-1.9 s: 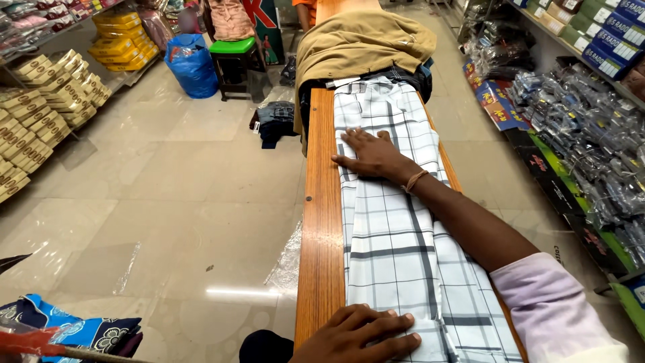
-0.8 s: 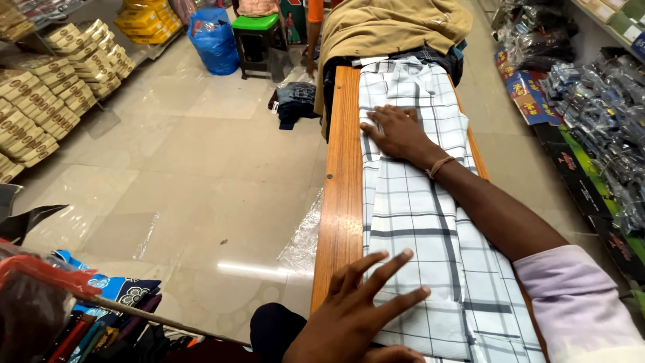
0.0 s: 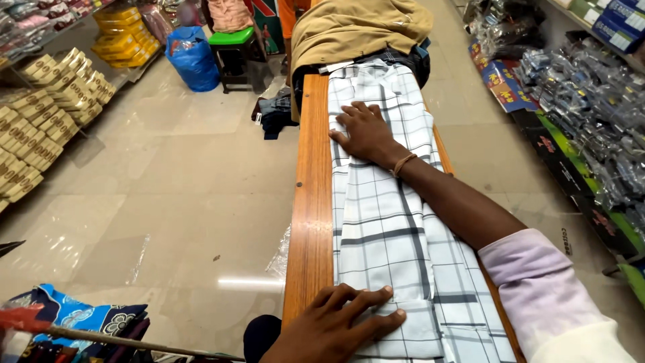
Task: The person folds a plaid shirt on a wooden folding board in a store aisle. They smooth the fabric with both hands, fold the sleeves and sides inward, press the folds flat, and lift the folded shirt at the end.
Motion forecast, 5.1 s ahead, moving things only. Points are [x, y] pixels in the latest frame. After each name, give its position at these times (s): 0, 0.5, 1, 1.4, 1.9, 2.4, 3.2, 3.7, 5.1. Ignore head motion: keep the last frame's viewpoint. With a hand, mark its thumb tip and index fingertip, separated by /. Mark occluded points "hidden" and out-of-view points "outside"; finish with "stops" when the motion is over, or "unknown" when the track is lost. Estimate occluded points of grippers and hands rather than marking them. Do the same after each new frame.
right hand: [329, 132]/[336, 116] [325, 140]/[335, 122] [328, 133]/[337, 112] [322, 150]/[348, 134] [322, 148]/[339, 120] [322, 148]/[340, 119] [322, 148]/[340, 119] [323, 147]/[341, 119] [330, 139]/[338, 119]

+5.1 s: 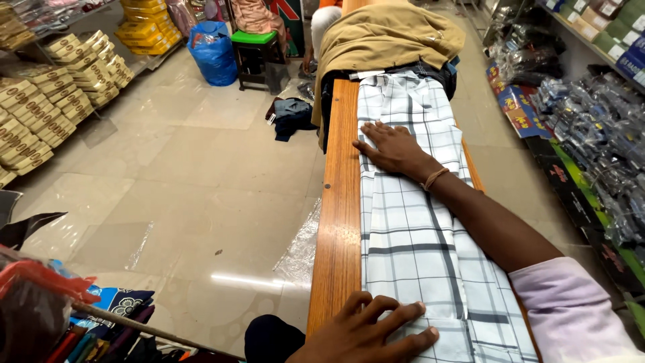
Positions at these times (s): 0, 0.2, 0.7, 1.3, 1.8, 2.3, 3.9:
left hand: [407, 355]/[431, 331] [397, 357]/[417, 347] outside/[422, 356] outside/[457, 354] [413, 352]/[430, 329] [410, 321]/[424, 301] [375, 319]/[399, 327]
right hand: [357, 146]/[365, 127] [358, 142]/[365, 124] [361, 143]/[367, 127] [362, 142]/[368, 125] [360, 139]/[366, 124] [359, 136]/[374, 132] [478, 362]/[450, 337]

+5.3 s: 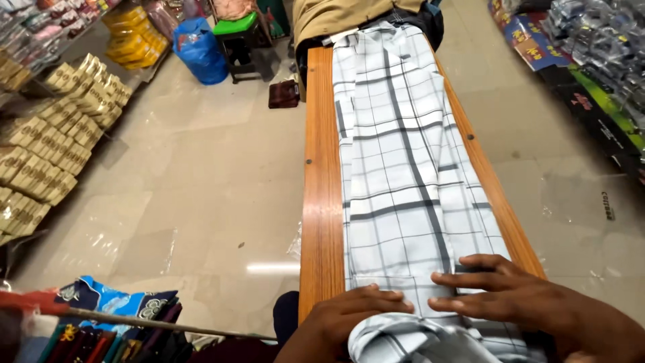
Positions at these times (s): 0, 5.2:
right hand: [545, 360]/[451, 301] [494, 312]/[466, 292]

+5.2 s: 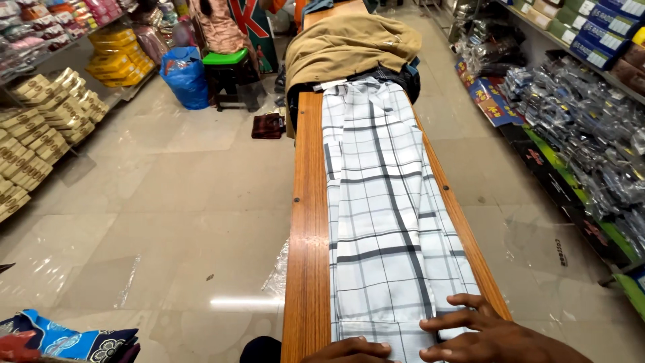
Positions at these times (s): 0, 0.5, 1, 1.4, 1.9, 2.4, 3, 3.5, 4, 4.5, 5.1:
right hand: outside/[441, 347] outside/[435, 345] outside/[426, 354] [394, 201]/[385, 106] [297, 118]/[311, 64] [310, 172]/[302, 156] [315, 168]/[309, 151] [317, 164]/[312, 151] [318, 166]/[310, 151] [316, 165]/[308, 147] [326, 148]/[319, 133]

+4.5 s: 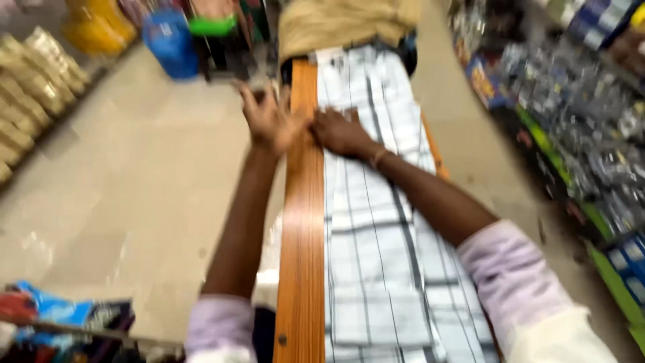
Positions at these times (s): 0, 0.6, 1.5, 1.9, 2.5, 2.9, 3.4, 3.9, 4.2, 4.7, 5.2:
left hand: [231, 90]/[266, 68] [325, 131]/[324, 121] [332, 140]/[333, 140] [331, 140]/[333, 140] [340, 153]/[335, 152] [352, 189]/[343, 171] [352, 201]/[351, 176] [359, 196]/[356, 165] [354, 196]/[352, 172] [354, 187]/[350, 173] [352, 183]/[346, 174]
right hand: [312, 138]/[305, 120] [323, 120]/[316, 104] [335, 121]/[333, 122] [333, 122]/[332, 120] [330, 134]/[328, 115] [329, 125]/[328, 123] [332, 112]/[340, 119] [324, 107]/[335, 88] [295, 66]/[315, 18] [302, 144]/[302, 141] [309, 148]/[299, 143]

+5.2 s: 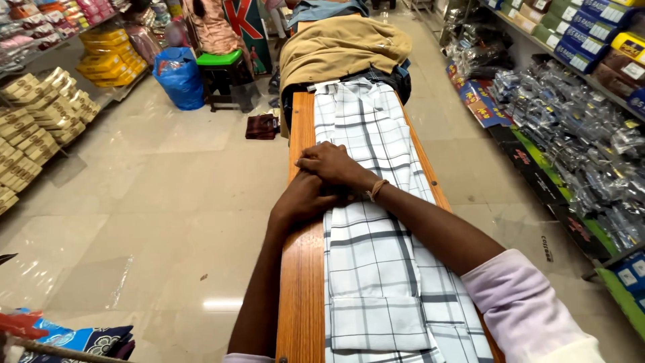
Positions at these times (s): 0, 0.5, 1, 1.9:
left hand: [348, 200]/[343, 192] [339, 189]/[331, 191] [351, 230]/[354, 216] outside/[409, 333]
right hand: [307, 168]/[297, 164] [305, 156]/[302, 160] [323, 117]/[316, 121] [318, 165]/[321, 157]

